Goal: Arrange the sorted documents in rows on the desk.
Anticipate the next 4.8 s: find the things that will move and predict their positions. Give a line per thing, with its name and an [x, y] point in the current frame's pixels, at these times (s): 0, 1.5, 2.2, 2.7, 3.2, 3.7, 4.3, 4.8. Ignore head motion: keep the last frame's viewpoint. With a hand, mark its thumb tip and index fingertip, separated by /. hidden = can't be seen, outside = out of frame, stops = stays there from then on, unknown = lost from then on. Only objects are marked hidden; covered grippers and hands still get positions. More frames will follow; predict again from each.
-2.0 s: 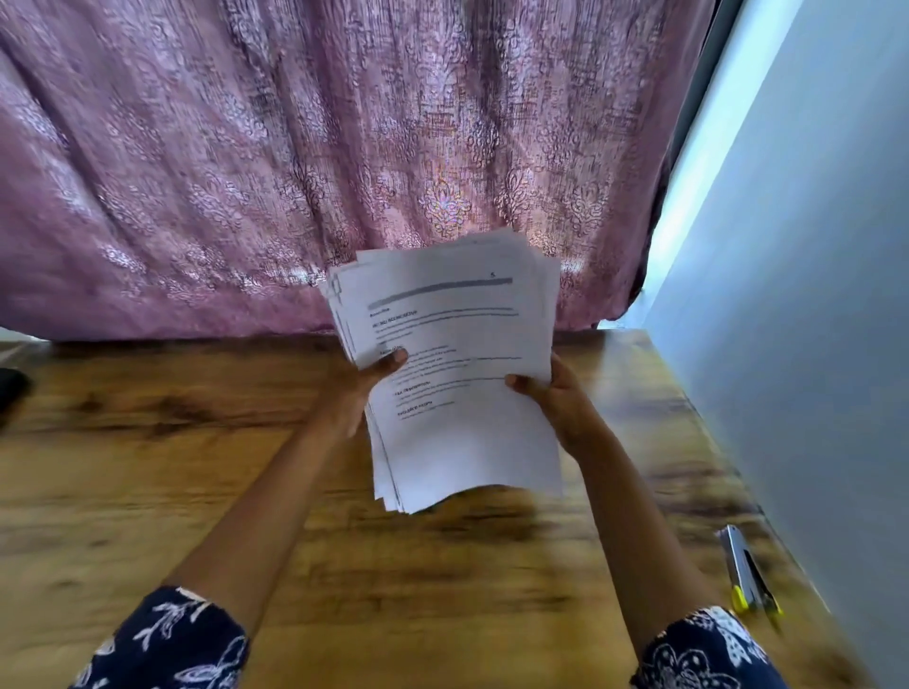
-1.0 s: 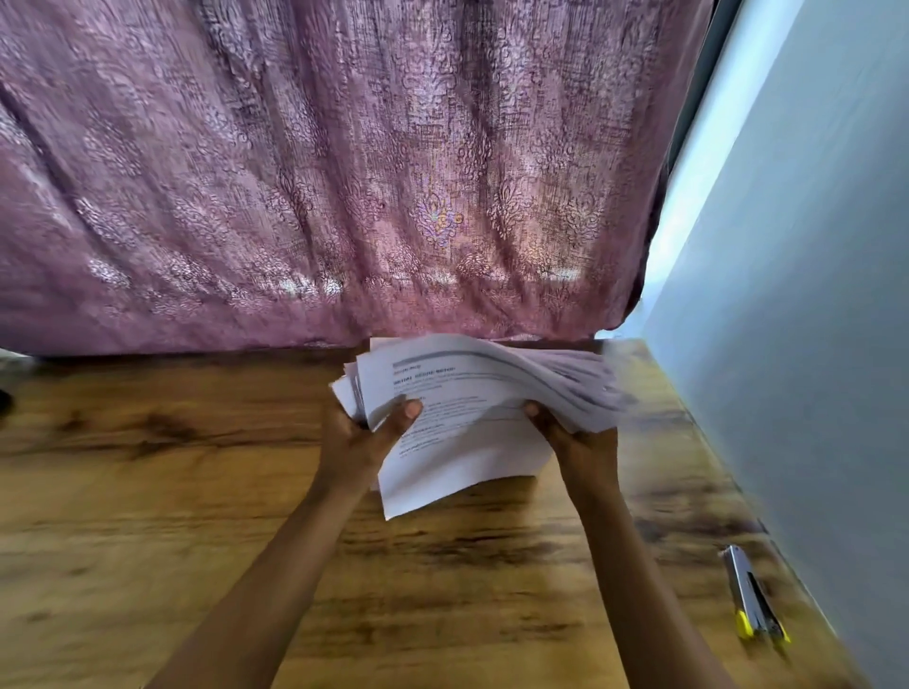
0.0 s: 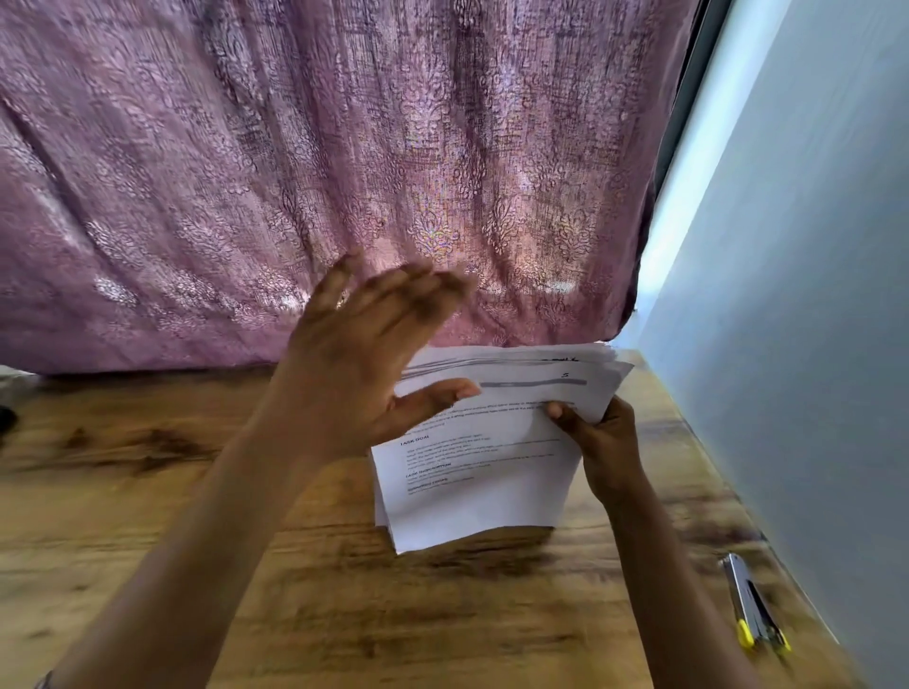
stack of printed papers: [486, 443] [474, 451] [471, 464] [467, 428] [477, 401] [489, 406] [629, 449] [663, 459]
left hand: [470, 370]/[455, 271] [426, 421]/[421, 390] [419, 427]/[425, 405] [416, 379]/[414, 371] [448, 436]/[428, 415] [463, 464]/[448, 455] [600, 457]/[584, 453] [598, 478]/[581, 445]
right hand: [545, 407]/[551, 386] [545, 339]/[610, 245] [525, 380]/[548, 309] [521, 410]/[529, 419] [529, 427]/[531, 442] [521, 464]/[526, 451] [694, 463]/[703, 457] [639, 501]/[647, 474]

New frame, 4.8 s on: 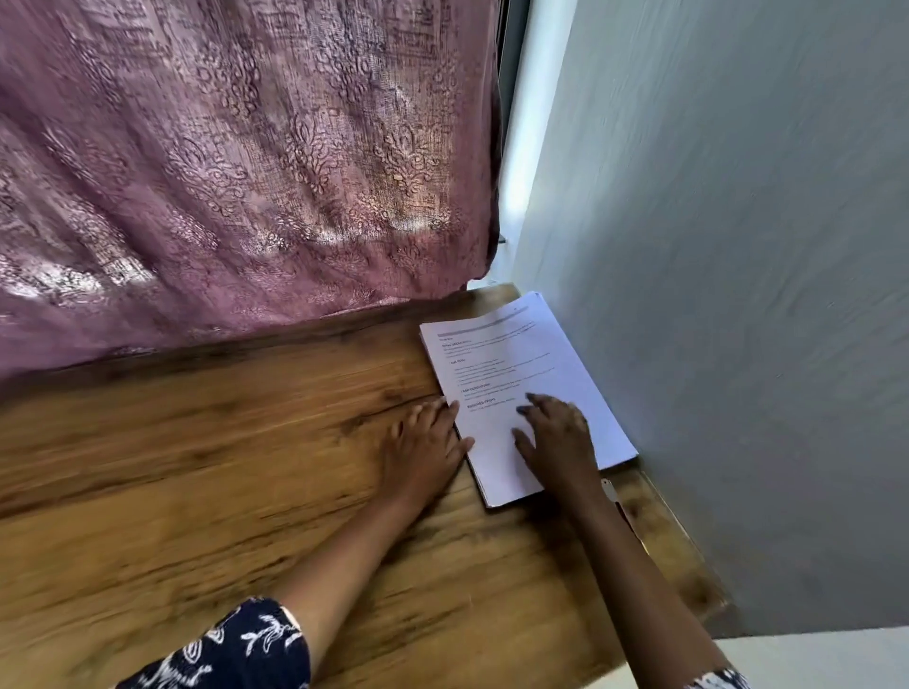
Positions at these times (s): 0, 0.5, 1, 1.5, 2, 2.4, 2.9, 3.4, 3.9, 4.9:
text sheet with light grey header: [520, 393] [521, 406] [484, 413] [501, 393] [380, 420] [103, 564] outside outside outside hidden
left hand: [472, 433]/[456, 398] [457, 431]/[448, 393] [424, 420]/[404, 396] [455, 412]/[450, 412] [332, 428]/[328, 424] [8, 554]/outside outside outside outside [408, 479]/[403, 443]
right hand: [516, 444]/[522, 416] [462, 520]/[492, 437] [459, 490]/[466, 480] [508, 471]/[525, 473] [466, 409]/[494, 374] [215, 504]/[228, 460] outside outside outside [453, 445]/[490, 440]

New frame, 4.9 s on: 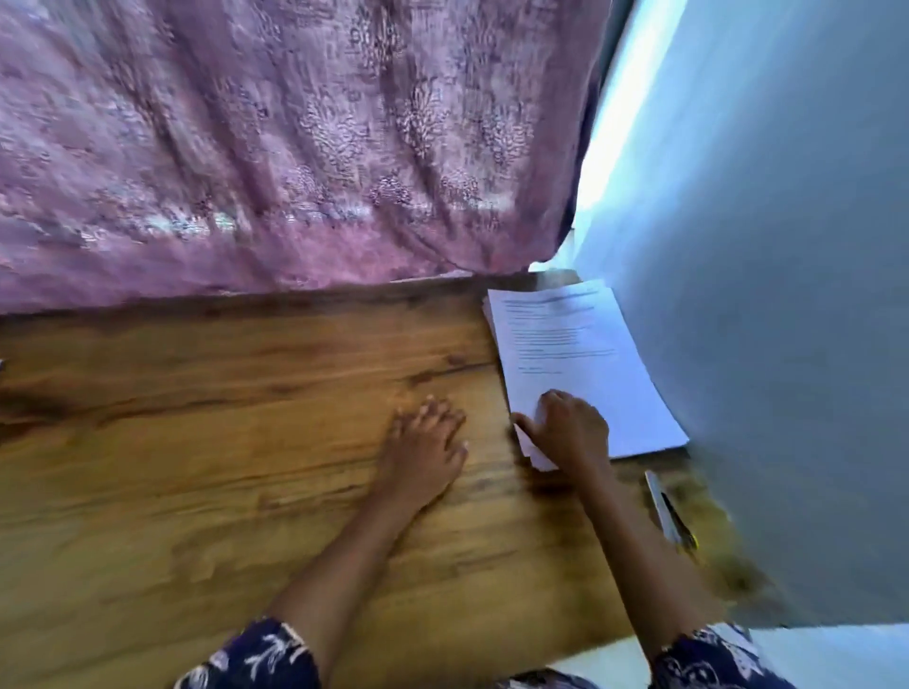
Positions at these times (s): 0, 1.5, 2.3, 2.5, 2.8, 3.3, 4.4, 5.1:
text sheet with light grey header: [579, 369] [62, 470] outside outside outside outside stops
text sheet with dark header: hidden hidden hidden hidden hidden [574, 377] [479, 423] [135, 449]
left hand: [470, 435]/[465, 403] outside outside outside outside [296, 442]/[285, 408] [415, 401]/[418, 401] [80, 465]/[53, 446]
right hand: [513, 411]/[547, 412] [151, 440]/[146, 444] outside outside outside [484, 392]/[496, 373] [430, 424]/[445, 436] [160, 473]/[193, 412]

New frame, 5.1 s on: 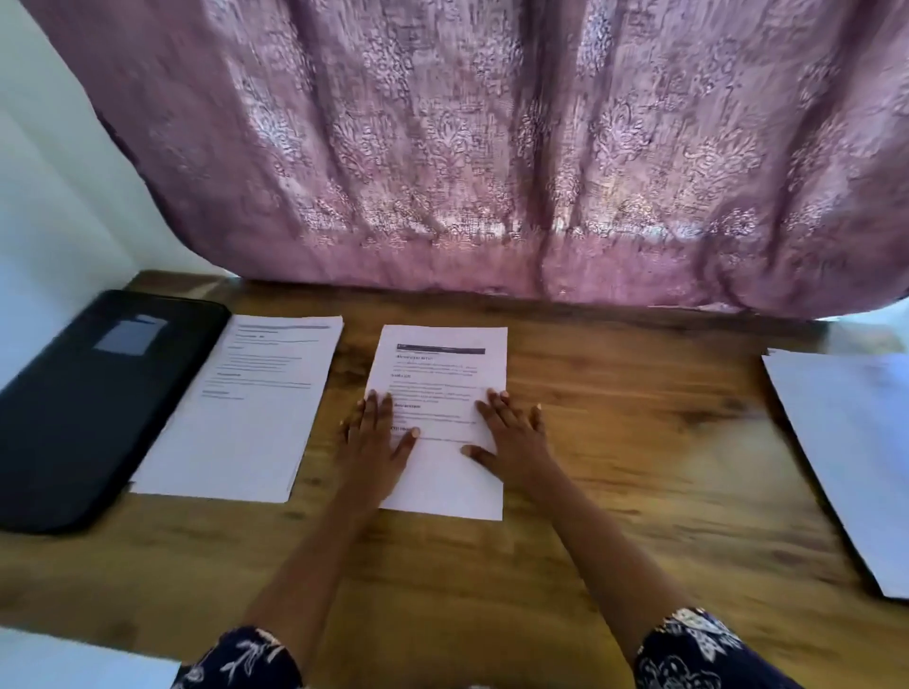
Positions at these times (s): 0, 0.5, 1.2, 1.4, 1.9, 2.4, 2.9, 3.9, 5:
text sheet with dark header: [438, 416] [411, 408] [383, 407] stops
sheet with printed table: [856, 455] [856, 455] [856, 455] [856, 455] [869, 467] [864, 483] [822, 506] [575, 432] [570, 426]
left hand: [419, 422]/[383, 398] [384, 420]/[353, 385] [514, 410]/[483, 371] [499, 420]/[467, 384] [721, 491]/[697, 445] [753, 491]/[726, 460] [770, 461]/[736, 427] [561, 453]/[533, 409] [706, 472]/[695, 439]
right hand: [461, 443]/[480, 396] [433, 435]/[452, 386] [691, 431]/[713, 392] [771, 448]/[788, 420] [843, 490]/[827, 491] [873, 504]/[853, 503] [788, 511]/[812, 486] [597, 479]/[598, 429] [820, 499]/[838, 483]

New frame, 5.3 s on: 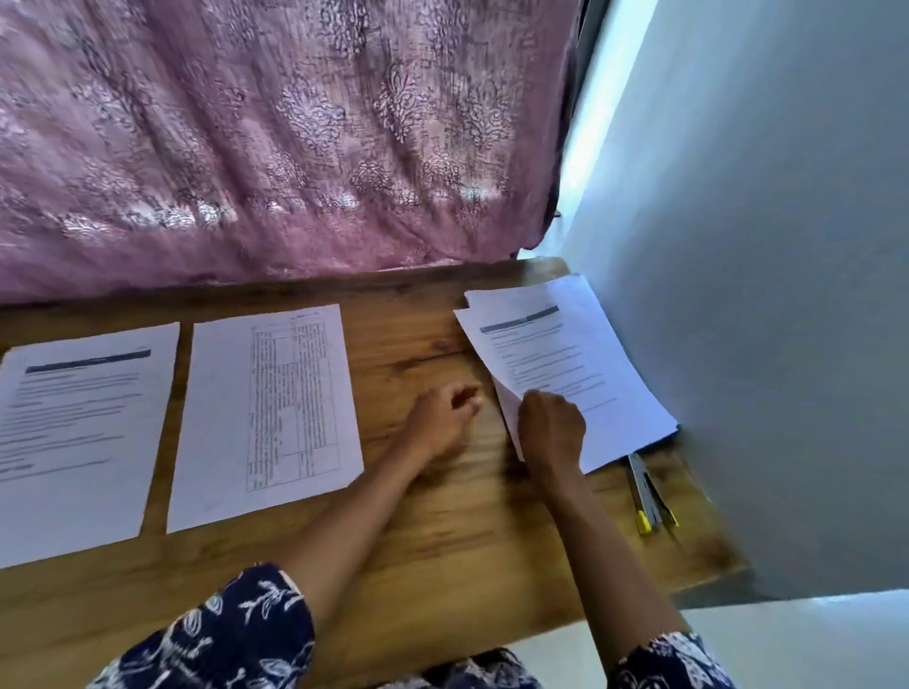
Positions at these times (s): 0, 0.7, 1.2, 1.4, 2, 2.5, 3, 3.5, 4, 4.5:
text sheet with dark header: [561, 376] [379, 402] [65, 431] [42, 442] [70, 439] [55, 446] stops
sheet with printed table: hidden [560, 362] [560, 362] [560, 362] [560, 362] [560, 362] [557, 374] [538, 387] [383, 377] [283, 414]
left hand: [480, 395]/[477, 383] [332, 394]/[334, 378] outside outside [50, 471]/[18, 425] [243, 428]/[244, 396] [468, 392]/[465, 377] [476, 380]/[475, 381] [303, 369]/[308, 360] [240, 410]/[191, 374]
right hand: [539, 401]/[534, 409] [452, 392]/[458, 381] [169, 404]/[177, 410] [127, 419]/[143, 415] [102, 465]/[134, 426] [390, 389]/[398, 380] [497, 457]/[501, 441] [484, 399]/[503, 414] [446, 369]/[446, 369] [334, 396]/[350, 393]

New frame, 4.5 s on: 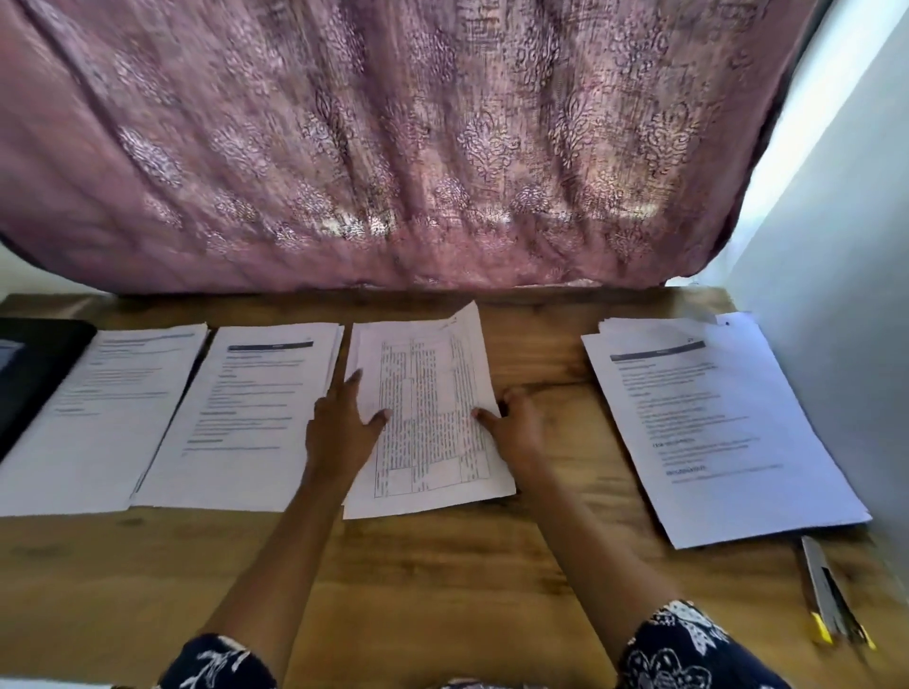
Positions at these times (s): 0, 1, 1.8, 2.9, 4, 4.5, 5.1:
text sheet with dark header: [710, 426] [701, 420] [614, 406] [278, 414] [260, 412] stops
left hand: [392, 406]/[358, 369] [564, 425]/[560, 410] [572, 392]/[561, 387] [206, 398]/[188, 380] [419, 423]/[418, 390] [614, 367]/[633, 381] [614, 403]/[620, 401]
right hand: [472, 407]/[486, 406] [657, 443]/[646, 450] [687, 425]/[722, 395] [289, 412]/[314, 392] [554, 432]/[567, 412] [642, 438]/[678, 424] [653, 460]/[670, 454]

